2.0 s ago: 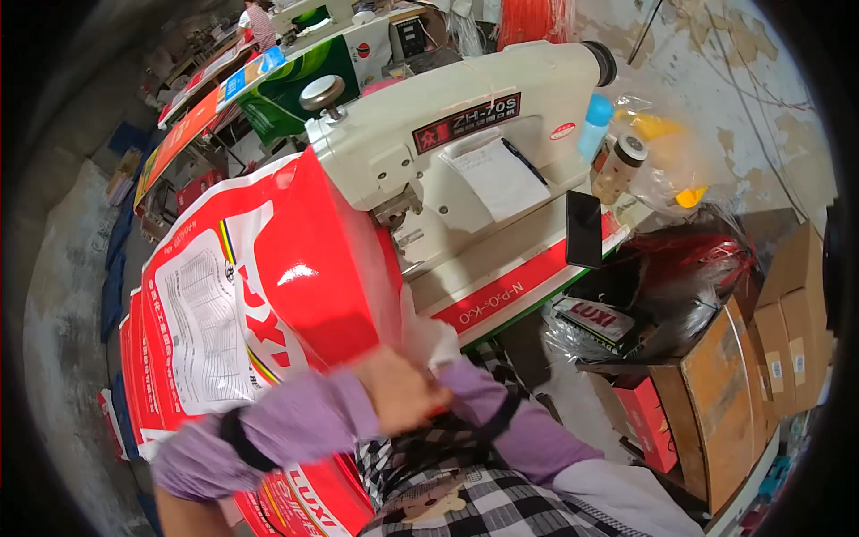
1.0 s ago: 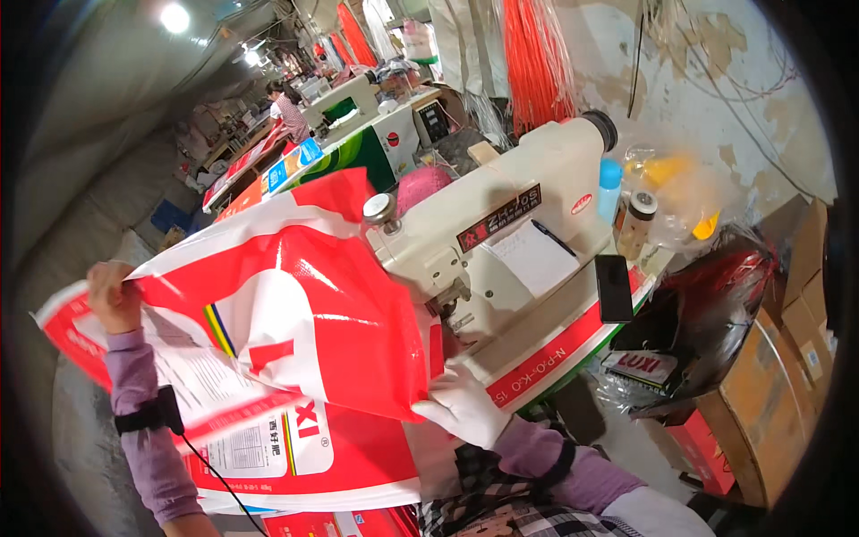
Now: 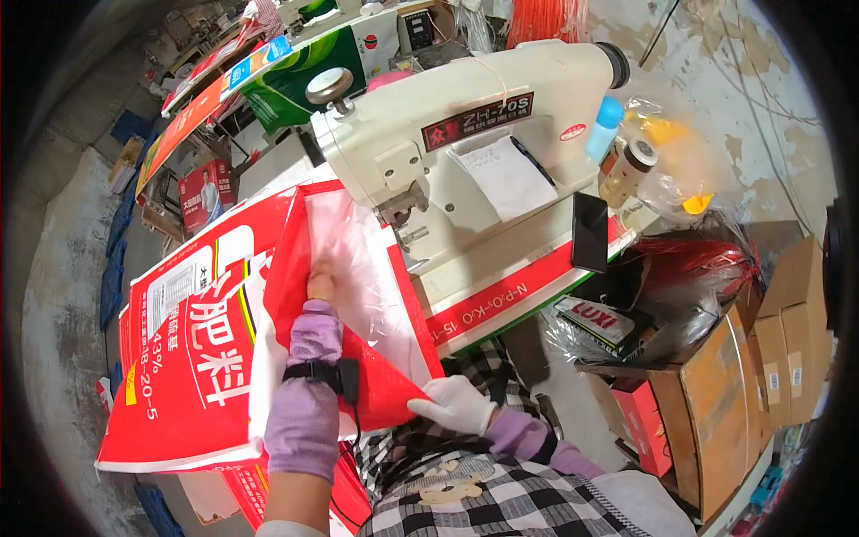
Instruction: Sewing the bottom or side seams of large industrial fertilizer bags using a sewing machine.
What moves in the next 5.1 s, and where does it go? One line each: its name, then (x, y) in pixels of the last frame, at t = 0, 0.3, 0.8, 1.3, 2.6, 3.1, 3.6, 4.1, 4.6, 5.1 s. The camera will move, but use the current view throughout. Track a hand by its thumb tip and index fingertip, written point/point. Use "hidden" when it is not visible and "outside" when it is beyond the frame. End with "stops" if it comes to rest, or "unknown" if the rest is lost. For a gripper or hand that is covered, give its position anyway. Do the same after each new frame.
red and white LUXI fertilizer bag: (248, 336) (258, 322) (253, 324) (253, 302) (274, 510) (256, 488) (266, 488) (257, 484) stops
red and white LUXI fertilizer bag: (216, 354) (216, 354) (216, 354) (216, 354) (216, 354) (216, 354) (216, 354) (216, 354) (224, 343) (228, 327)
left hand: (350, 235)/(349, 221) (399, 301)/(389, 250) (429, 431)/(448, 416) (263, 428)/(261, 389) outside outside outside (380, 458)/(382, 449) (394, 352)/(381, 350) (351, 374)/(334, 378)
right hand: (412, 406)/(432, 407) (407, 424)/(429, 422) (444, 403)/(453, 406) (394, 391)/(398, 379) (355, 428)/(354, 424) (364, 415)/(361, 412) (386, 412)/(381, 409) (435, 398)/(436, 394) (398, 368)/(394, 367) (340, 358)/(356, 369)

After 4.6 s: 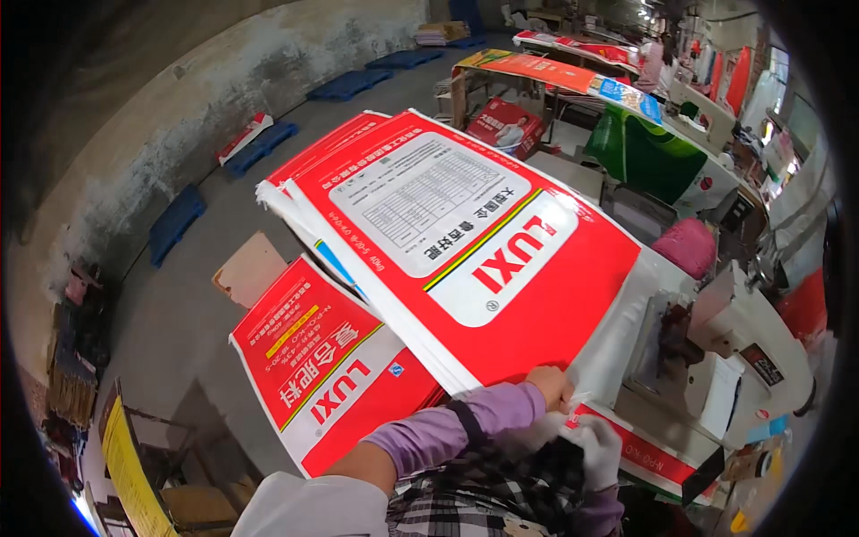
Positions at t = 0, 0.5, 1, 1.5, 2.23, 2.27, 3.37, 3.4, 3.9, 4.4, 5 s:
red and white LUXI fertilizer bag: (463, 248) (479, 243) (480, 244) (484, 238) (480, 223) (472, 224) (443, 293) (444, 292) (381, 261) (516, 326) (514, 333)
left hand: (564, 411)/(558, 400) (543, 396)/(537, 387) (532, 404)/(516, 393) (529, 375)/(535, 360) (535, 371)/(536, 365) (519, 380)/(520, 373) (345, 403)/(341, 402) (342, 403)/(337, 402) (413, 252)/(429, 247) (647, 294)/(659, 296) (648, 313)/(657, 325)
right hand: (583, 432)/(579, 428) (558, 381)/(547, 396) (561, 402)/(580, 396) (542, 385)/(549, 386) (514, 377)/(513, 368) (506, 379)/(506, 370) (623, 363)/(622, 358) (623, 362)/(622, 356) (461, 424)/(457, 401) (592, 496)/(595, 483) (577, 503)/(585, 487)

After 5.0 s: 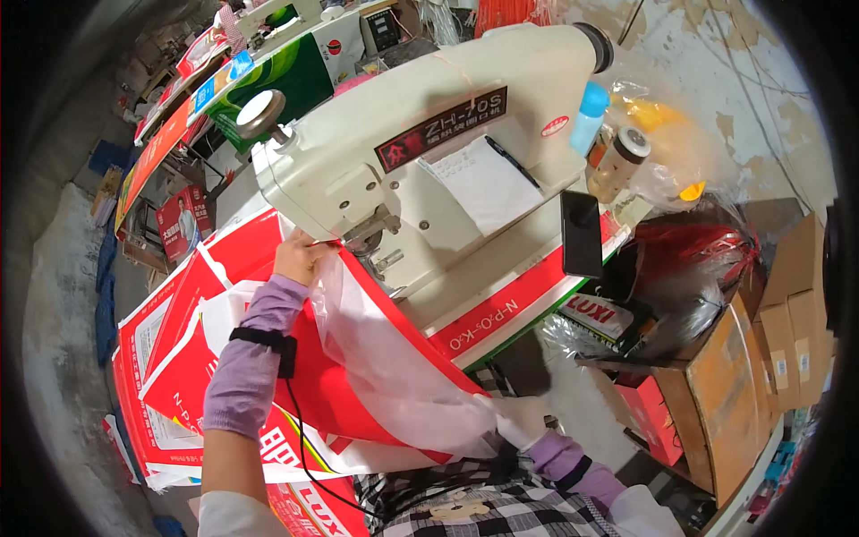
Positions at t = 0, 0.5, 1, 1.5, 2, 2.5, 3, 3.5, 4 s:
red and white LUXI fertilizer bag: (302, 376) (238, 321) (226, 366) (248, 364) (278, 370) (249, 329) (248, 387) (255, 333) (198, 327)
left hand: (322, 249)/(339, 245) (344, 370)/(355, 342) (340, 457)/(356, 467) (393, 473)/(388, 463) (302, 351)/(316, 326) (339, 438)/(326, 419) (270, 377)/(285, 376) (163, 284)/(170, 224) (45, 368)/(50, 358)
right hand: (496, 408)/(479, 397) (427, 385)/(412, 369) (341, 402)/(327, 384) (404, 443)/(398, 405) (400, 401)/(398, 359) (381, 317)/(379, 283) (392, 380)/(377, 335) (386, 317)/(379, 278) (352, 449)/(338, 428)

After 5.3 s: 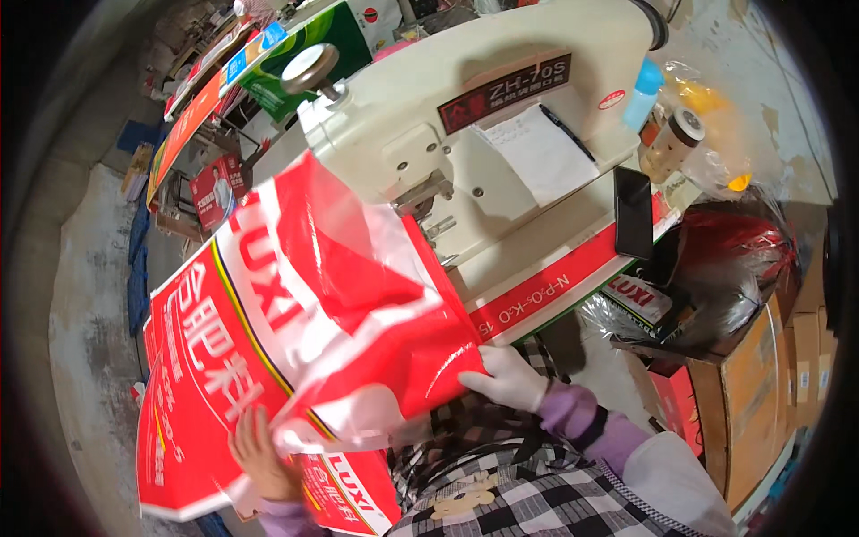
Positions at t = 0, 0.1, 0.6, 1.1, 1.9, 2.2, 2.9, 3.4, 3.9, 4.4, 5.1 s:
red and white LUXI fertilizer bag: (275, 342) (272, 312) (231, 362) (264, 522) (269, 495) stops
red and white LUXI fertilizer bag: (234, 341) (234, 341) (234, 341) (234, 341) (234, 341) (234, 341) (234, 341) (234, 341) (234, 341) (234, 341) (245, 324)
left hand: (282, 445)/(269, 419) (240, 427)/(237, 407) (239, 461)/(245, 454) outside (388, 526)/(385, 531) (413, 442)/(399, 426) (412, 467)/(412, 459) (182, 487)/(165, 472) (202, 460)/(187, 448) (213, 448)/(198, 437) (399, 337)/(387, 339)
right hand: (461, 381)/(458, 369) (440, 395)/(440, 382) (350, 449)/(352, 425) (352, 456)/(332, 450) (407, 431)/(404, 411) (483, 413)/(482, 393) (512, 440)/(514, 428) unknown

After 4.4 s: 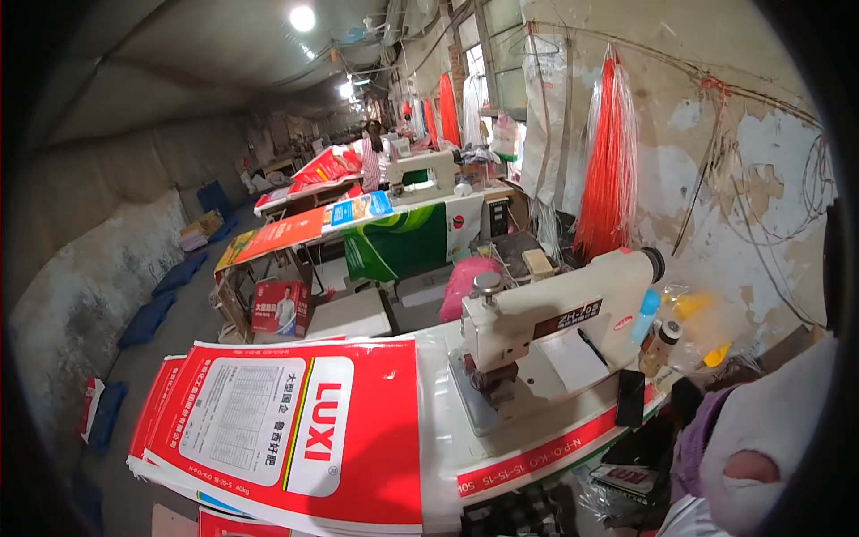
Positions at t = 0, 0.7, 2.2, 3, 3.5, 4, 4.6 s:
red and white LUXI fertilizer bag: (289, 423) (282, 425) (283, 428) (284, 423) (280, 465) (282, 457) (219, 481)
left hand: (297, 481)/(281, 468) (440, 475)/(430, 474) (404, 488)/(398, 474) (373, 481)/(369, 482) outside outside (122, 427)/(122, 415)
right hand: (524, 437)/(518, 414) (489, 475)/(482, 470) (388, 496)/(395, 494) (389, 500)/(383, 498) (399, 454)/(407, 424) (417, 437)/(414, 429) (344, 506)/(330, 495)

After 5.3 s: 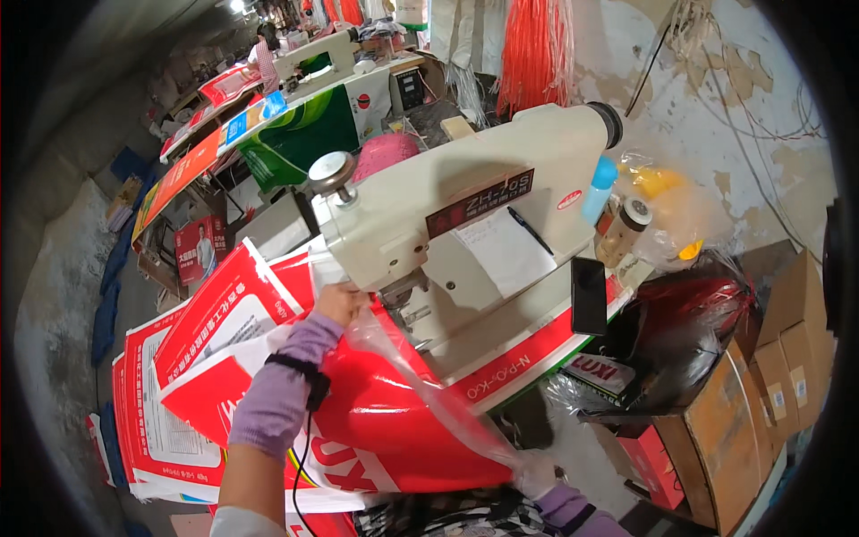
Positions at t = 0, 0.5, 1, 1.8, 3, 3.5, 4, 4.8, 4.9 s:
red and white LUXI fertilizer bag: (315, 403) (291, 358) (256, 375) (285, 358) (244, 368) (276, 398) (270, 366) (234, 345) (239, 333)
left hand: (351, 303)/(364, 299) (401, 392)/(391, 386) (345, 491)/(335, 499) (367, 492)/(362, 485) (414, 463)/(403, 427) (445, 495)/(431, 486) (347, 432)/(344, 421) (166, 274)/(166, 263) (167, 264)/(167, 257)
right hand: (509, 470)/(498, 456) (455, 461)/(447, 433) (374, 406)/(355, 405) (412, 423)/(420, 383) (416, 405)/(410, 405) (440, 455)/(436, 442) (418, 395)/(409, 356) (396, 352)/(401, 332) (395, 349)/(403, 335)

